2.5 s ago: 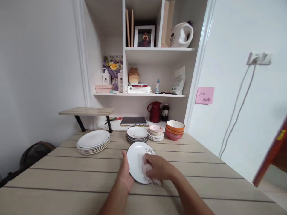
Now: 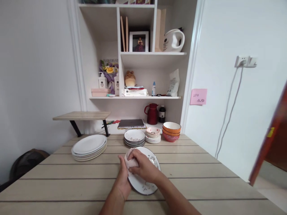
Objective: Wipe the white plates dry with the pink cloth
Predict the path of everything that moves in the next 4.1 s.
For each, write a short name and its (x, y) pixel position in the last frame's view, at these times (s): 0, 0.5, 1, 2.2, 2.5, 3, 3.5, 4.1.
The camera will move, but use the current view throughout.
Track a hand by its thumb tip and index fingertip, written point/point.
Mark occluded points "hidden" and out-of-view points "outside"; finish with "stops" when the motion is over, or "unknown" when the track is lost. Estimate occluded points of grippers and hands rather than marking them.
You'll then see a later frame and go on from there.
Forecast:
white floral plate with dark rim: (143, 171) (142, 167) (144, 169) (142, 170) (140, 166) (139, 166) (139, 166) (141, 167)
pink cloth: (131, 160) (149, 163) (132, 155) (134, 163) (134, 164) (134, 162) (144, 152) (134, 160)
left hand: (125, 156)/(137, 153) (129, 157)/(133, 154) (126, 155)/(136, 155) (133, 156)/(137, 153) (130, 155)/(135, 154) (133, 157)/(135, 153) (129, 155)/(134, 153) (131, 155)/(138, 153)
right hand: (133, 171)/(129, 163) (154, 168)/(150, 160) (135, 167)/(130, 158) (138, 167)/(135, 151) (156, 143)/(155, 140) (136, 169)/(133, 156) (149, 157)/(144, 151) (138, 166)/(133, 158)

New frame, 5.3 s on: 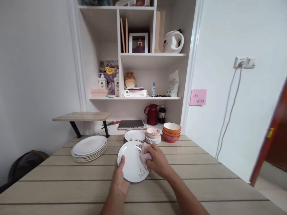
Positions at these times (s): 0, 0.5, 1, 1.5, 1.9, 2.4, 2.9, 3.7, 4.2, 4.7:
white floral plate with dark rim: (134, 161) (135, 161) (147, 154) (150, 155) (148, 157) (135, 150) (146, 157) (147, 163) (147, 164) (131, 152)
pink cloth: (144, 154) (150, 152) (160, 151) (163, 149) (163, 146) (159, 140) (155, 139) (146, 140) (141, 141) (140, 145)
right hand: (151, 161)/(147, 155) (149, 153)/(150, 141) (156, 152)/(156, 146) (161, 151)/(160, 143) (159, 143)/(157, 142) (156, 142)/(157, 133) (151, 145)/(158, 133) (148, 144)/(145, 136) (144, 146)/(138, 143) (144, 150)/(138, 145)

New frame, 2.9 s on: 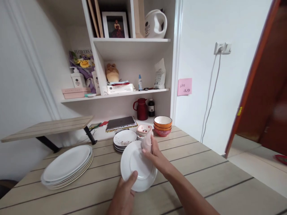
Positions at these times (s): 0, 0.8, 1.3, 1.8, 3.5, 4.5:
white floral plate with dark rim: (139, 165) (141, 172) (141, 174) (121, 163) (145, 179) (114, 162)
pink cloth: (147, 142) (137, 145) (131, 148) (130, 153) (117, 180) (120, 180)
left hand: (135, 170)/(132, 160) (139, 175)/(139, 165) (139, 176)/(139, 167) (122, 167)/(122, 159) (139, 180)/(137, 166) (112, 167)/(118, 162)
right hand: (143, 151)/(150, 133) (140, 150)/(135, 140) (136, 153)/(127, 151) (135, 158)/(128, 154) (126, 177)/(114, 186) (128, 177)/(122, 183)

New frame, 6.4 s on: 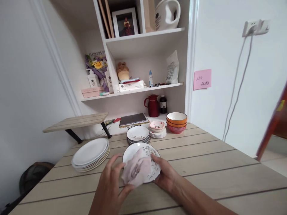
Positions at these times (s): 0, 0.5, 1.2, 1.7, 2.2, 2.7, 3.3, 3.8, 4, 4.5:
white floral plate with dark rim: (142, 162) (135, 179) (137, 166) (136, 173) (135, 170) (137, 166) (134, 168) (139, 161) (139, 163) (135, 175)
pink cloth: (136, 168) (141, 177) (135, 169) (141, 152) (136, 167) (129, 163) (147, 154) (142, 181) (133, 179) (140, 171)
left hand: (129, 181)/(126, 166) (130, 184)/(139, 176) (129, 174)/(134, 168) (133, 157)/(139, 149) (139, 174)/(144, 171) (122, 171)/(129, 165) (149, 162)/(150, 153) (147, 188)/(147, 186) (134, 183)/(137, 181) (140, 176)/(148, 172)
right hand: (149, 155)/(143, 157) (145, 156)/(136, 164) (149, 152)/(139, 158) (146, 155)/(137, 160) (148, 152)/(137, 160) (149, 153)/(139, 157) (152, 149)/(137, 155) (155, 148)/(140, 154) (153, 150)/(142, 154) (148, 153)/(137, 162)

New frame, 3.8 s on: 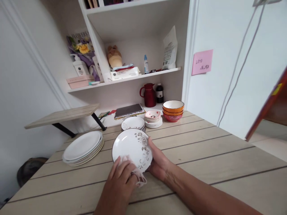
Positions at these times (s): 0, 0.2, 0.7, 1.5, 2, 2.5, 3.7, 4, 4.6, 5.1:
white floral plate with dark rim: (132, 152) (133, 153) (128, 166) (132, 156) (129, 162) (129, 165) (129, 160) (126, 162) (134, 152) (129, 163)
pink cloth: (135, 172) (125, 172) (133, 162) (121, 154) (123, 161) (130, 144) (131, 164) (132, 146) (128, 165) (118, 146)
left hand: (139, 179)/(140, 177) (125, 175)/(129, 173) (132, 167)/(141, 162) (133, 180)/(132, 162) (119, 171)/(124, 163) (126, 152)/(131, 146) (125, 169)/(130, 163) (131, 150)/(132, 143) (126, 171)/(132, 166) (122, 153)/(126, 144)
right hand: (149, 138)/(134, 145) (147, 140)/(135, 145) (142, 143)/(131, 153) (142, 144)/(133, 148) (140, 147)/(131, 152) (140, 146)/(131, 151) (140, 146)/(129, 151) (140, 146)/(127, 152) (149, 138)/(136, 144) (141, 144)/(130, 150)

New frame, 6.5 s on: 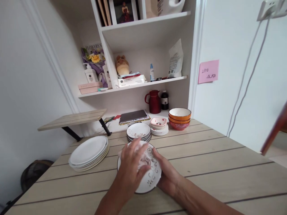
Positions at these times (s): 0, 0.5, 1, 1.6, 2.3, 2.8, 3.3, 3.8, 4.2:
white floral plate with dark rim: (139, 167) (148, 154) (144, 160) (150, 170) (154, 172) (149, 164) (149, 166) (150, 169) (151, 170)
pink cloth: (142, 155) (144, 145) (140, 152) (143, 159) (137, 163) (154, 151) (139, 163) (149, 145) (138, 153)
left hand: (144, 161)/(145, 145) (127, 154)/(130, 147) (135, 160)/(142, 153) (141, 164)/(146, 157) (146, 174)/(147, 161) (139, 163)/(140, 154) (135, 158)/(147, 159) (139, 161)/(146, 157) (131, 158)/(145, 155)
right hand: (152, 149)/(140, 153) (159, 142)/(148, 145) (152, 146)/(150, 147) (152, 169)/(139, 157) (143, 167)/(137, 163) (160, 157)/(155, 153) (147, 167)/(140, 161) (154, 156)/(146, 148) (146, 170)/(140, 173)

